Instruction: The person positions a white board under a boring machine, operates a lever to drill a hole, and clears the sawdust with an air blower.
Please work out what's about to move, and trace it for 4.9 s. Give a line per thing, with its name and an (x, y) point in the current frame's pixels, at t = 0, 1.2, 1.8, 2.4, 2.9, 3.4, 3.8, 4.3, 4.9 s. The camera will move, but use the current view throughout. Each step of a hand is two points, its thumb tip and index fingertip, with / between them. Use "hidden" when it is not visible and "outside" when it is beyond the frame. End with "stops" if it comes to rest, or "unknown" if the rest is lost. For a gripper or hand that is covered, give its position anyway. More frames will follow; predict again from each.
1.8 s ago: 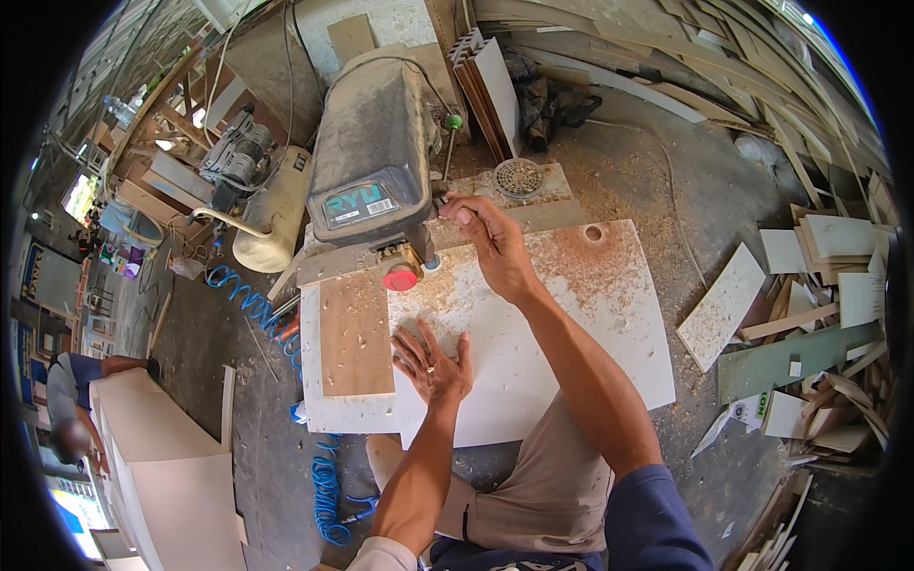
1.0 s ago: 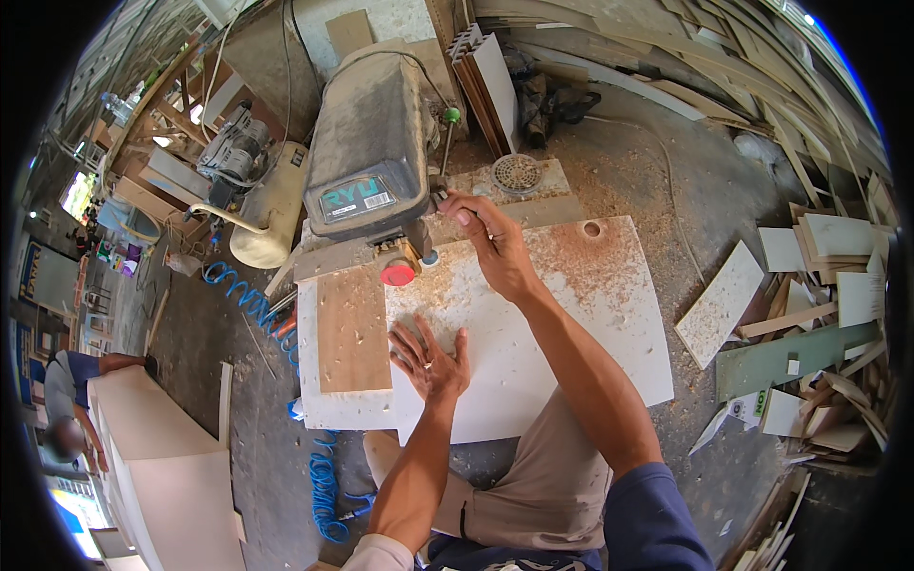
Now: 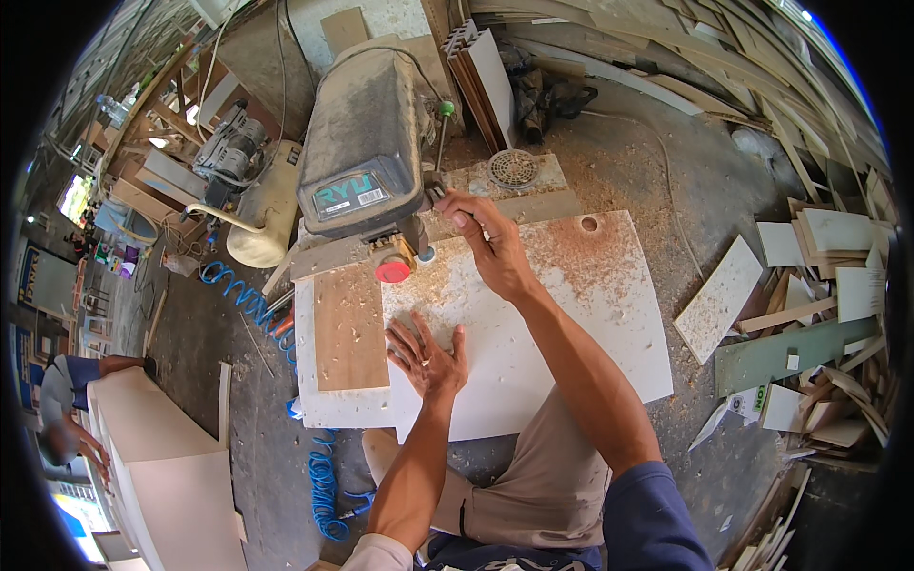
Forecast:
right hand: (457, 216)/(446, 208) (456, 225)/(450, 220) (434, 111)/(446, 126) (438, 100)/(447, 112) (455, 196)/(450, 196) (455, 220)/(455, 214) stops

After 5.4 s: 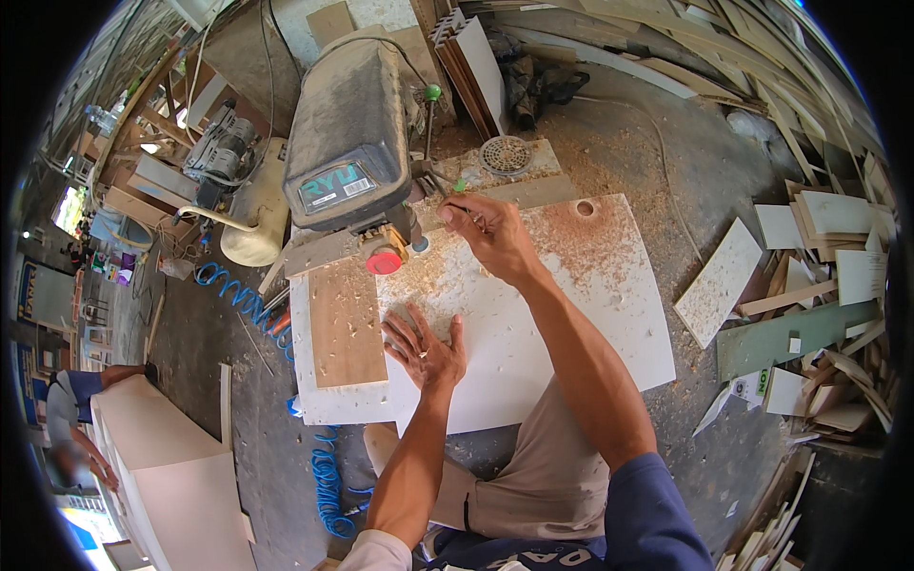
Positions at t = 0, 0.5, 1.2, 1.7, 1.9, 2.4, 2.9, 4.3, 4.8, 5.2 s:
white board: (523, 313) hidden hidden hidden hidden (522, 315) (513, 314) (545, 302) (538, 323) (531, 320)
blue air blow gun with coiled hose: (360, 500) (360, 500) (360, 500) (360, 500) (360, 500) (360, 500) (360, 500) (360, 500) (360, 500) (340, 459)
right hand: (444, 213)/(444, 206) (417, 97)/(429, 133) (440, 204)/(441, 201) (431, 124)/(430, 123) (443, 111)/(445, 112) (444, 186)/(451, 171) (432, 185)/(451, 168) (681, 273)/(677, 292) (677, 288)/(681, 307) (668, 294)/(671, 302)

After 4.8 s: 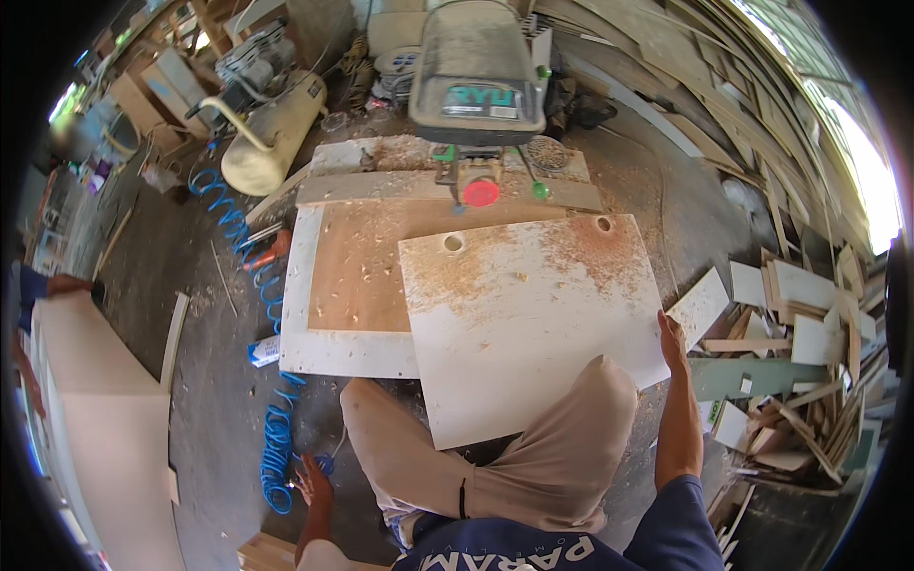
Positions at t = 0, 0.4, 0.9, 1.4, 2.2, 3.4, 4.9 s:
white board: (526, 317) (519, 313) (519, 308) (521, 309) (526, 304) (523, 298) (514, 304)
blue air blow gun with coiled hose: (323, 465) (308, 418) (351, 304) (399, 275) (541, 257) (508, 308) (334, 266)
left hand: (321, 477)/(307, 454) (318, 423)/(308, 418) (361, 310)/(336, 319) (411, 285)/(380, 297) (554, 265)/(524, 276) (517, 322)/(474, 326) (340, 265)/(323, 288)
right hand: (660, 310)/(659, 329) (651, 314)/(648, 324) (645, 315)/(649, 320) (642, 316)/(650, 319) (640, 312)/(642, 317) (647, 309)/(637, 313) (649, 319)/(640, 324)

